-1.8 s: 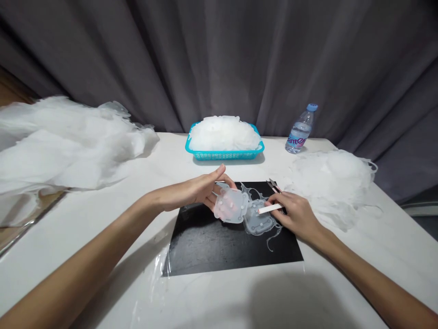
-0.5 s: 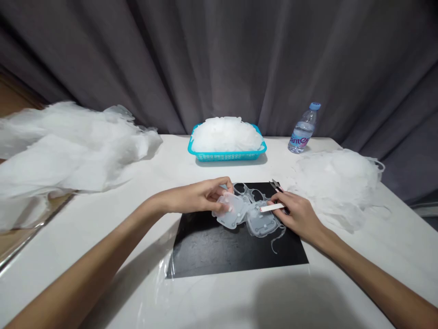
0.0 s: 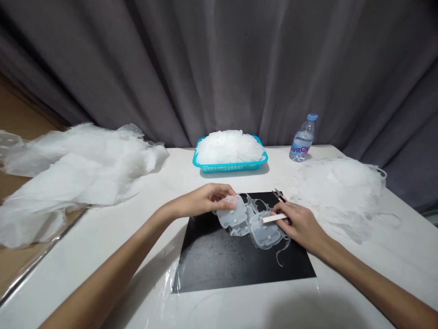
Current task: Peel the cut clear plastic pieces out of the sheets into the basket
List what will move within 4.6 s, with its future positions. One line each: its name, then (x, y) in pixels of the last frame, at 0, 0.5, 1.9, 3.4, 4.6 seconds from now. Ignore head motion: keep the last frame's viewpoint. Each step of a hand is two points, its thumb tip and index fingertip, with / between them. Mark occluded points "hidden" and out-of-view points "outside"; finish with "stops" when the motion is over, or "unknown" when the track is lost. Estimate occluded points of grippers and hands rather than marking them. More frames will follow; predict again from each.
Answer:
clear plastic cut-out piece: (232, 211) (218, 127) hidden hidden hidden
clear plastic cut-out piece: (265, 231) (265, 231) (252, 221) (245, 234) (245, 234)
clear plastic sheet with cut-outs: (252, 216) (252, 216) (248, 204) (248, 213) (248, 213)
white utility knife: (274, 218) (273, 218) (265, 229) (310, 238) (287, 273)
left hand: (238, 204)/(238, 202) (221, 123)/(218, 121) (225, 201)/(232, 199) (241, 277)/(250, 256) (244, 294)/(252, 259)
right hand: (277, 214)/(275, 217) (277, 215)/(274, 217) (270, 226)/(263, 223) (292, 230)/(266, 225) (257, 263)/(253, 264)

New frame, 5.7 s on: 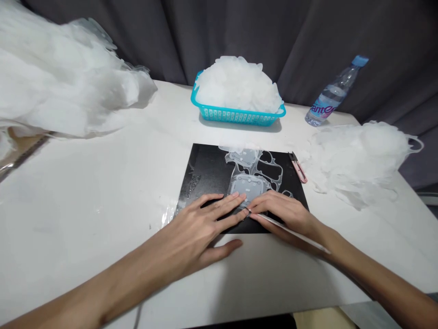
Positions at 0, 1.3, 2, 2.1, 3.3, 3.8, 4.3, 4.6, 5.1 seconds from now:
clear plastic cut-out piece: (248, 189) (248, 189) (241, 186) (241, 187) (234, 198) (232, 201) (242, 223) (241, 225) (250, 211)
white utility knife: (289, 229) (294, 244) (274, 244) (275, 244) (360, 269) (282, 226) (285, 229) (278, 218) (277, 221)
left hand: (242, 242)/(252, 214) (239, 240)/(250, 211) (244, 203)/(241, 215) (244, 202)/(238, 216) (242, 194)/(239, 199) (244, 200)/(239, 191) (249, 224)/(242, 227) (250, 213)/(243, 227) (251, 232)/(258, 220)
right hand: (256, 217)/(251, 219) (254, 217)/(252, 216) (249, 209)/(243, 199) (248, 211)/(242, 201) (300, 213)/(260, 210) (251, 206)/(244, 188) (251, 205)/(237, 184) (249, 202)/(248, 204) (258, 203)/(262, 211)

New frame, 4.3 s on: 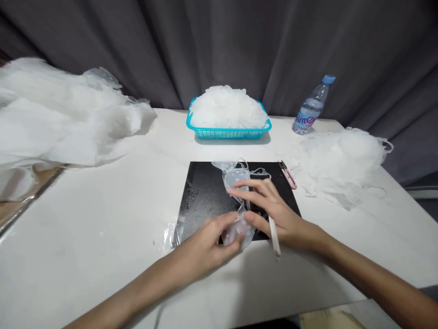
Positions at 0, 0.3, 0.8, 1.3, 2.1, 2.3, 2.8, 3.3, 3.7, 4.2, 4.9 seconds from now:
clear plastic cut-out piece: (239, 233) (238, 234) (244, 221) (241, 219) (240, 228) (240, 228) (226, 211) (228, 214) (229, 218) (232, 225) (226, 216)
white utility knife: (274, 235) (270, 226) (269, 228) (269, 205) (274, 230) (270, 234) (267, 220) (268, 233) (275, 232) (262, 215) (272, 226)
left hand: (245, 233)/(240, 237) (245, 223)/(240, 236) (245, 240)/(252, 229) (236, 215)/(233, 221) (244, 214)/(241, 223) (241, 216)/(239, 225) (229, 195)/(222, 202) (240, 213)/(218, 203) (240, 213)/(224, 205) (247, 224)/(231, 211) (242, 222)/(231, 202)
right hand: (244, 216)/(230, 198) (243, 213)/(243, 214) (251, 213)/(255, 220) (253, 187)/(254, 188) (247, 216)/(245, 217) (247, 214)/(247, 217) (253, 197)/(250, 195) (244, 217)/(242, 199) (249, 212)/(243, 202) (254, 198)/(245, 192) (248, 219)/(249, 221)

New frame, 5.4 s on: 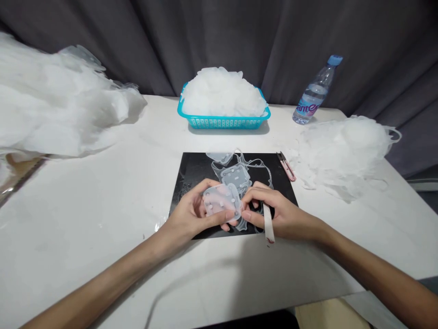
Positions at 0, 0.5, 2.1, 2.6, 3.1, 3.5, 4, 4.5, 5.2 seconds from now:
clear plastic cut-out piece: (222, 203) (229, 214) (223, 217) (224, 212) (224, 211) (224, 208) (230, 216) (226, 223) (225, 218)
clear plastic sheet with cut-outs: (238, 178) (240, 177) (389, 148) (365, 142) (370, 141) (377, 139) stops
white utility knife: (268, 224) (261, 227) (403, 116) (367, 119) (365, 132) (274, 219) (265, 243) (267, 245) (268, 245)
left hand: (237, 214)/(227, 195) (240, 233)/(234, 217) (229, 218)/(221, 206) (226, 214)/(227, 214) (225, 211)/(225, 211) (223, 210)/(223, 210) (232, 222)/(232, 213) (231, 213)/(236, 210) (235, 220)/(241, 211)
right hand: (241, 214)/(245, 217) (249, 202)/(253, 210) (394, 124)/(401, 118) (363, 122)/(353, 118) (339, 129)/(360, 114) (243, 218)/(242, 192) (241, 208)/(243, 210) (243, 209)/(245, 212) (245, 209)/(247, 214)

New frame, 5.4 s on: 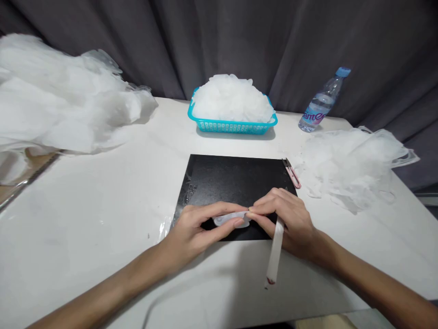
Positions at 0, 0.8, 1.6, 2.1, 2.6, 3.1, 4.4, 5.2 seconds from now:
clear plastic cut-out piece: (231, 219) (236, 222) (238, 222) (240, 223) (238, 221) (240, 210) (240, 206) (236, 211)
white utility knife: (276, 250) (296, 237) (287, 242) (286, 247) (287, 250) (282, 214) (263, 172) (263, 172)
left hand: (238, 222)/(249, 216) (236, 214)/(245, 218) (234, 220)/(248, 219) (235, 222)/(249, 219) (237, 229)/(247, 220) (242, 214)/(240, 207) (232, 213)/(239, 208) (228, 210)/(236, 207)
right hand: (252, 215)/(255, 218) (257, 214)/(253, 205) (254, 217)/(253, 212) (256, 217)/(258, 218) (256, 217)/(258, 218) (256, 201)/(261, 205) (252, 201)/(248, 201) (253, 206)/(242, 205)

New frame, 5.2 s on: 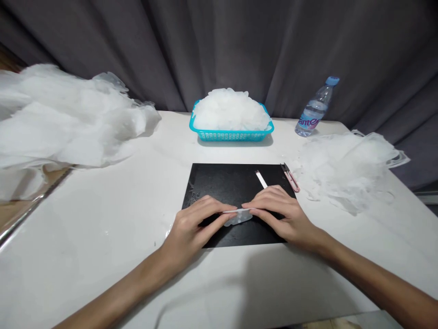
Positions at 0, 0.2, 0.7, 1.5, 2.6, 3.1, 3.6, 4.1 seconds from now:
clear plastic cut-out piece: (237, 217) (245, 214) (235, 216) (221, 207) hidden hidden hidden hidden
left hand: (230, 216)/(238, 213) (234, 216)/(231, 218) (235, 217)/(233, 218) (217, 196)/(215, 199) (212, 86)/(210, 80) unknown
right hand: (254, 211)/(243, 210) (256, 207)/(246, 205) (246, 210)/(242, 215) (251, 198)/(248, 198) (247, 195)/(241, 193) (241, 200)/(236, 195) (244, 203)/(237, 197) (247, 204)/(238, 198)

